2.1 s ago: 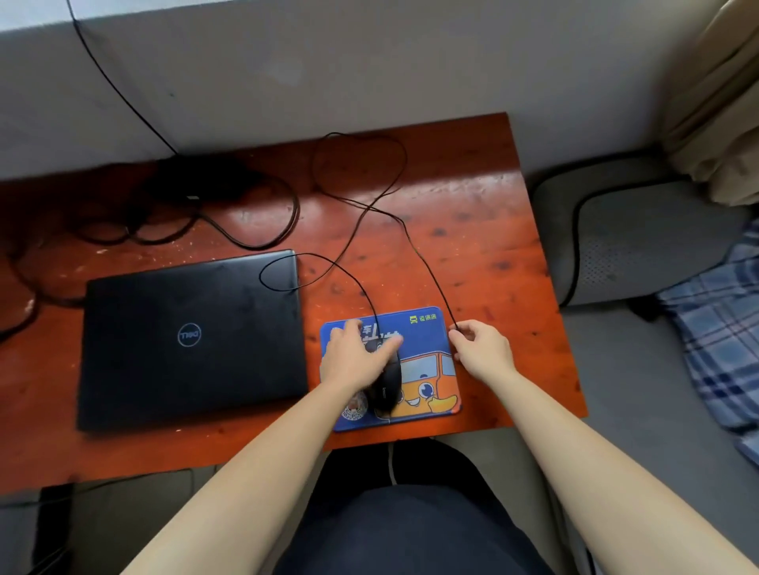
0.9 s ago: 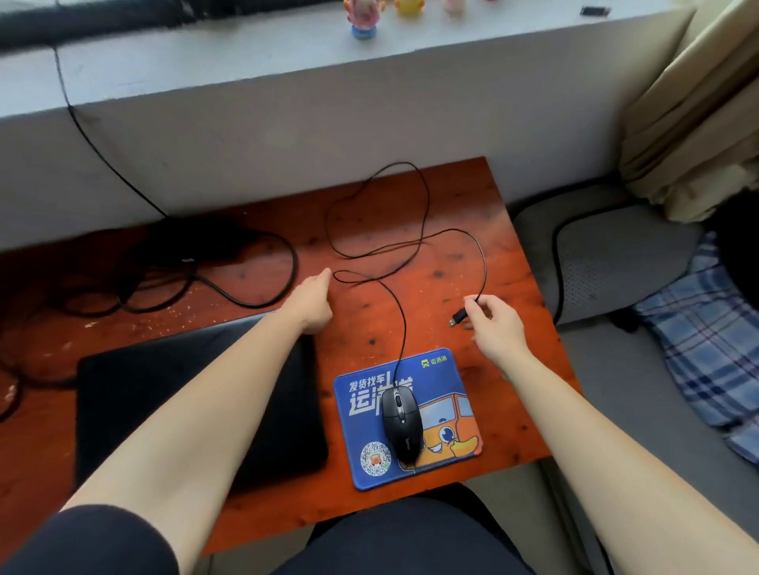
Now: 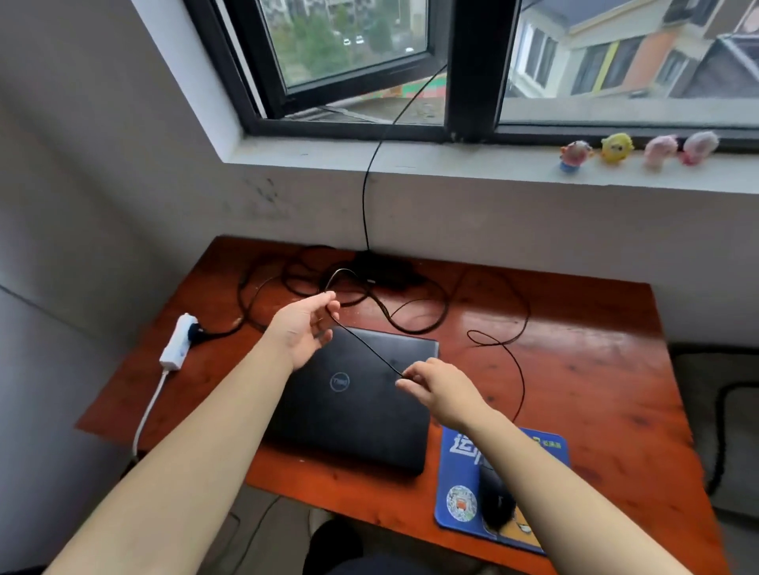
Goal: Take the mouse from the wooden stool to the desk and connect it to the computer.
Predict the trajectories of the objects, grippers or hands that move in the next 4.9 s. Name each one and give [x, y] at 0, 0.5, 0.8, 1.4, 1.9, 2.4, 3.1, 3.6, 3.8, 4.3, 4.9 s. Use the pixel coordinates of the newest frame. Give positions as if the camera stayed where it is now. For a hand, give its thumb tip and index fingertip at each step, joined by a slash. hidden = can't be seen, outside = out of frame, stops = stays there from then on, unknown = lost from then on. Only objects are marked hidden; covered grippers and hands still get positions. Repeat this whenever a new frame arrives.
black mouse cable with USB plug: [404, 378] [308, 323] [279, 336] [273, 359] [245, 366] [241, 370] [255, 365] stops
left hand: [336, 296]/[336, 297] [259, 235]/[264, 235] [238, 266]/[243, 267] [264, 347]/[266, 354] [237, 359]/[239, 365] [235, 376]/[242, 356] [249, 365]/[256, 362] stops
right hand: [398, 383]/[402, 381] [318, 339]/[322, 332] [286, 348]/[287, 337] [277, 362]/[285, 357] [279, 375]/[285, 357] stops

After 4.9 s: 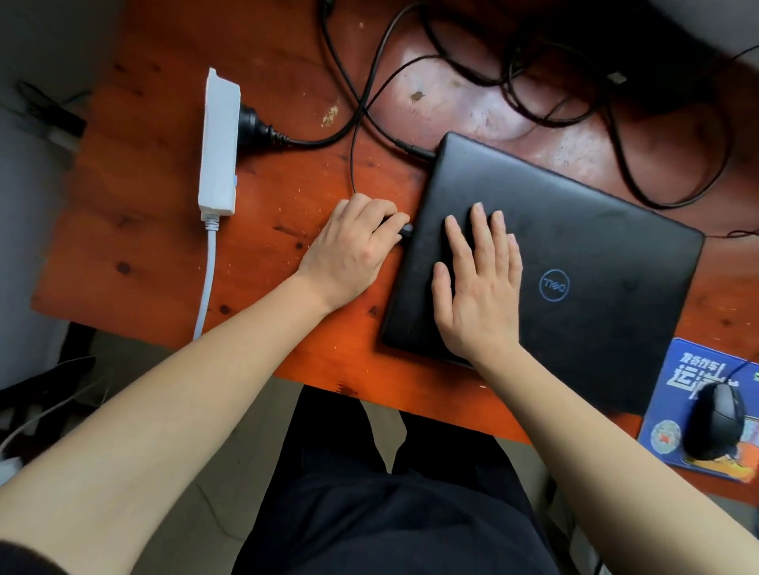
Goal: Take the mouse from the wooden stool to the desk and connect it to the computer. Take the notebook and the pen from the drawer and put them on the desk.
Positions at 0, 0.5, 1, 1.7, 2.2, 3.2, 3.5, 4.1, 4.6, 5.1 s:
left hand: [393, 228]/[396, 214] [384, 144]/[376, 93] [342, 26]/outside unknown
right hand: [443, 262]/[458, 217] [528, 223]/[560, 168] outside unknown

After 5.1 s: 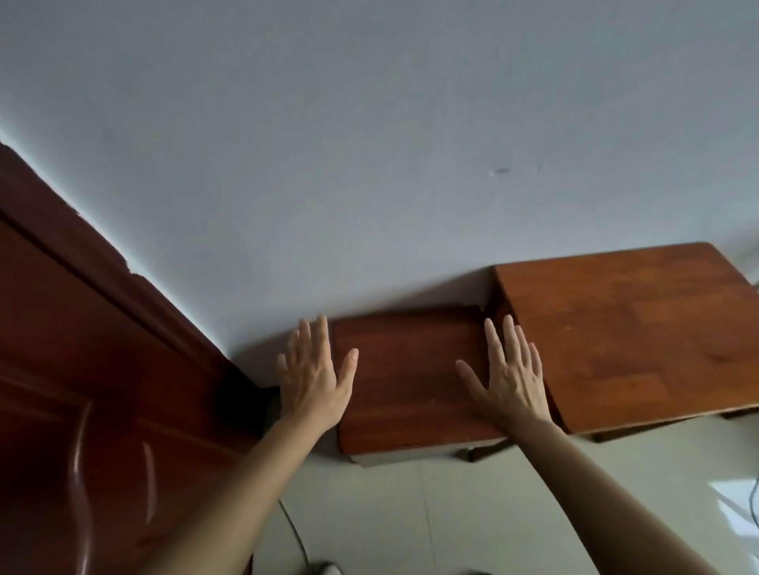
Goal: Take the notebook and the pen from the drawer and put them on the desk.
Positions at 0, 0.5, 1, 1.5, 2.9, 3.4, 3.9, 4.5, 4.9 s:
wooden cabinet drawer: [421, 452] [421, 452] [424, 448] [435, 457] [434, 472] stops
clear pen with black grip: hidden hidden hidden [443, 463] [443, 463] [447, 471] [465, 440] [453, 405] [453, 405]
left hand: [354, 351]/[319, 316] [361, 444]/[328, 444] [390, 451]/[358, 446] [387, 484]/[359, 480] [412, 516]/[396, 491] [413, 509]/[397, 494] [403, 491]/[393, 493] [405, 489]/[392, 480] [419, 451]/[398, 439]
right hand: [462, 362]/[492, 320] [466, 466]/[492, 444] [474, 460]/[494, 433] [486, 469]/[501, 455] [452, 474]/[450, 458] [443, 475]/[449, 461] [458, 442]/[459, 439] [472, 435]/[479, 438] [467, 431]/[466, 438]

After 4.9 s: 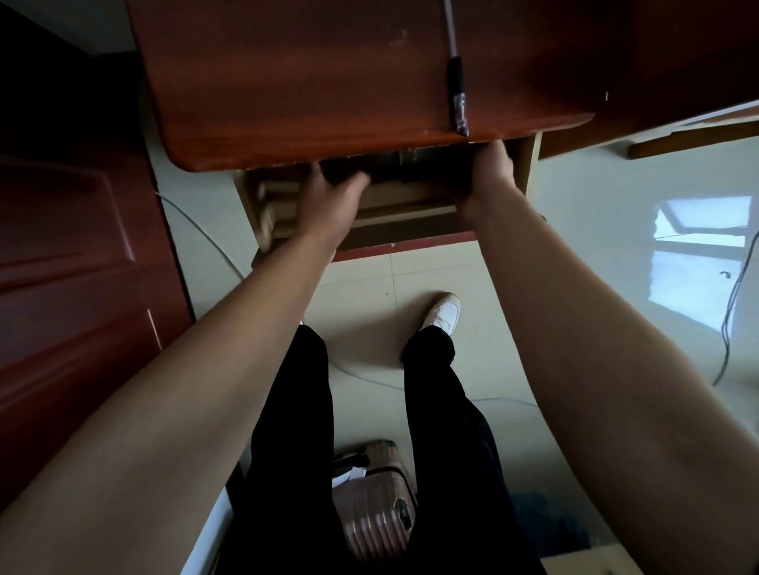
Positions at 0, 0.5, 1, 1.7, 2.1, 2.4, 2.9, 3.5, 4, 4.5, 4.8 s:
wooden cabinet drawer: [394, 211] [394, 211] [338, 216] [395, 190] [390, 187] [394, 185] [367, 157] [367, 157] [367, 157] [367, 157] hidden
clear pen with black grip: [454, 65] [454, 65] [454, 65] [454, 65] [454, 65] [454, 65] [454, 65] [454, 65] [425, 52] [616, 302] outside
gray ring-bound notebook: [406, 166] [406, 177] [452, 254] [464, 290] [467, 286] [463, 329] [462, 250] [403, 271] [341, 291] [423, 342] hidden
left hand: [367, 171]/[328, 147] [357, 195]/[332, 176] [300, 238]/[277, 259] [329, 187]/[336, 197] [328, 200]/[338, 212] [317, 196]/[339, 216] [326, 135]/[324, 155] [356, 251]/[355, 239] [291, 281]/[297, 259] [348, 309]/[359, 261] unknown
right hand: [469, 131]/[462, 148] [454, 142]/[436, 168] [522, 276]/[495, 270] [561, 254]/[499, 257] [557, 241]/[503, 255] [518, 243]/[509, 296] [547, 168]/[541, 238] [476, 207]/[454, 248] [429, 86]/[443, 24] [619, 324]/[633, 281] outside

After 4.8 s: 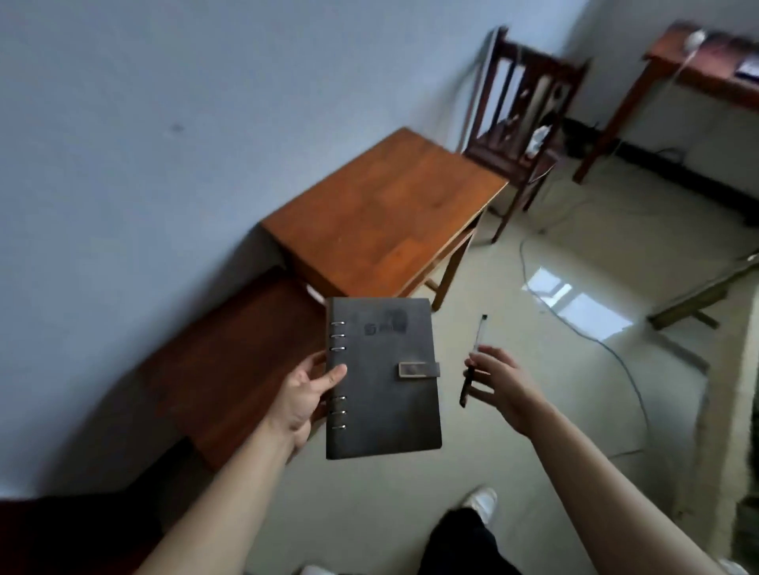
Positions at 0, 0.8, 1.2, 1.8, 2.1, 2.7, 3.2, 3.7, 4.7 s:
clear pen with black grip: [473, 359] [707, 257] [742, 203] outside outside outside outside outside outside
gray ring-bound notebook: [382, 377] [656, 248] [690, 185] outside outside outside outside outside outside
left hand: [347, 373]/[345, 357] [626, 198]/[627, 220] [667, 133]/[665, 164] [755, 101]/[748, 117] outside outside outside outside outside
right hand: [469, 358]/[468, 353] [717, 241]/[698, 242] [749, 185]/[729, 185] outside outside outside outside outside outside

